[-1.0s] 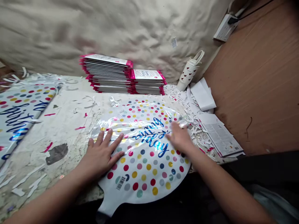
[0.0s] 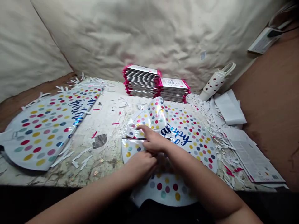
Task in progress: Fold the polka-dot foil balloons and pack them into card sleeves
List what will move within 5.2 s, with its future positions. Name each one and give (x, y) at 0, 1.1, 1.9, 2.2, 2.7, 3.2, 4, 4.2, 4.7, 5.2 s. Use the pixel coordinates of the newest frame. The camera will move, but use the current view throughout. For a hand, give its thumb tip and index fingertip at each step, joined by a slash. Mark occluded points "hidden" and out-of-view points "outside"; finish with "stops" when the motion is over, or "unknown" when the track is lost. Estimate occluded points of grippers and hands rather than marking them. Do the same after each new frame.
polka-dot foil balloon: (149, 123) (163, 145) (160, 153) (161, 154) (157, 152) (163, 152) (158, 137) (160, 139) (164, 141) (171, 164)
left hand: (154, 154)/(151, 154) (126, 123)/(126, 121) (176, 143)/(183, 137) (179, 139)/(185, 133) (146, 119)/(147, 117) (176, 147)/(184, 140) (162, 157)/(163, 139) (166, 171)/(165, 148) (162, 161)/(162, 144) (159, 171)/(174, 166)
right hand: (144, 143)/(135, 130) (177, 164)/(167, 158) (176, 170)/(167, 167) (177, 170)/(167, 168) (176, 170)/(167, 167) (182, 165)/(175, 165) (181, 134)/(181, 140) (168, 146)/(170, 131) (180, 157)/(171, 154) (186, 166)/(178, 158)

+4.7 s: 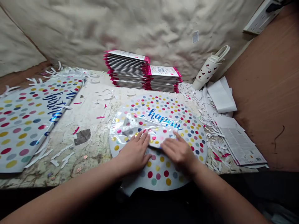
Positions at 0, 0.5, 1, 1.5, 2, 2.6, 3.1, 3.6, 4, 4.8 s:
polka-dot foil balloon: (152, 134) (159, 156) (157, 131) (155, 131) (161, 142) (170, 161) (182, 189) (182, 129) (184, 121) (165, 123)
white and pink card sleeve: (241, 143) (241, 143) (241, 143) (241, 143) (241, 143) (238, 134) (175, 124) (151, 142) (160, 153) (149, 169)
left hand: (150, 154)/(151, 137) (146, 163)/(162, 157) (151, 134)/(145, 139) (144, 132)/(142, 132) unknown
right hand: (168, 149)/(159, 146) (174, 157)/(165, 150) (167, 128)/(166, 131) (148, 137)/(149, 123) (227, 144)/(237, 135) (240, 134)/(240, 135) (179, 134)/(178, 128) (184, 134)/(181, 129) (189, 123)/(187, 119) (171, 122)/(169, 120)

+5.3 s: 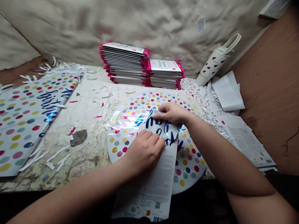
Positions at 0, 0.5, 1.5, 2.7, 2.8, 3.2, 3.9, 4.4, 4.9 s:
polka-dot foil balloon: (162, 128) (157, 133) (157, 130) hidden hidden hidden hidden hidden hidden
white and pink card sleeve: (149, 177) (147, 183) (161, 120) (165, 164) (165, 165) (159, 156) (156, 155) (155, 138) (157, 133)
left hand: (162, 146)/(158, 149) (164, 153)/(167, 153) (151, 145)/(135, 111) (155, 148)/(151, 169) (157, 148)/(154, 169) (150, 146)/(150, 161) (142, 175)/(155, 166) (148, 166)/(147, 163) (144, 150)/(142, 151)
right hand: (153, 120)/(161, 121) (154, 125)/(150, 121) (169, 141)/(165, 130) (162, 141)/(156, 141) (160, 144)/(156, 146) (209, 138)/(205, 133) (164, 166)/(155, 162) (165, 166)/(160, 159) (163, 156)/(151, 147)

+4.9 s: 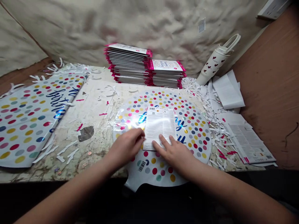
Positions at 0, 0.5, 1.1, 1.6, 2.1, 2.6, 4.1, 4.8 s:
polka-dot foil balloon: (162, 134) (162, 134) (162, 134) (162, 134) (161, 134) (161, 133) (157, 115) (159, 114)
white and pink card sleeve: (160, 129) (158, 126) (156, 129) (182, 67) (166, 64) stops
left hand: (148, 143)/(146, 145) (150, 139)/(150, 139) (147, 135)/(148, 137) (154, 152)/(159, 146) unknown
right hand: (166, 150)/(155, 142) (163, 153)/(156, 146) (167, 155)/(166, 157) (183, 74)/(179, 79) (157, 85)/(158, 87) (167, 168)/(166, 164) (196, 110)/(197, 115) (145, 134)/(144, 118)

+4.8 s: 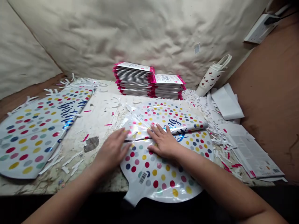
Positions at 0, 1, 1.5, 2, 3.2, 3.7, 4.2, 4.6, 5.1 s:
polka-dot foil balloon: (161, 124) (156, 127) (155, 126) (146, 122) (155, 151) (153, 151) (154, 149) (155, 151) (157, 153)
left hand: (130, 145)/(127, 133) (154, 153)/(149, 135) (174, 153)/(163, 133) (150, 161)/(152, 158) (124, 121)/(129, 126) (138, 106)/(139, 122) unknown
right hand: (148, 145)/(147, 129) (198, 135)/(205, 125) (195, 120)/(203, 112) (139, 146)/(130, 134) (169, 170)/(160, 165) (170, 170)/(160, 165) (170, 167)/(159, 163) (181, 161)/(168, 153) (182, 131)/(176, 128)

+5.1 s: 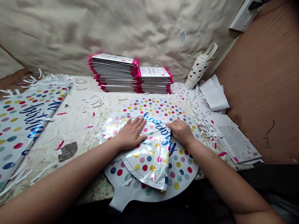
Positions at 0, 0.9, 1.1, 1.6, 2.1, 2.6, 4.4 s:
polka-dot foil balloon: (147, 151) (148, 147) (147, 145) (141, 136) (141, 134) (144, 139) (149, 136)
left hand: (147, 136)/(147, 121) (166, 140)/(170, 126) (166, 139)/(169, 125) (120, 133)/(127, 123) (149, 164)/(147, 142) (140, 154)/(143, 140) (143, 139)/(145, 136)
right hand: (171, 127)/(165, 124) (173, 156)/(168, 140) (172, 158)/(162, 157) (164, 123)/(164, 130) (154, 135)/(157, 121) (162, 159)/(154, 153) (225, 145)/(238, 137)

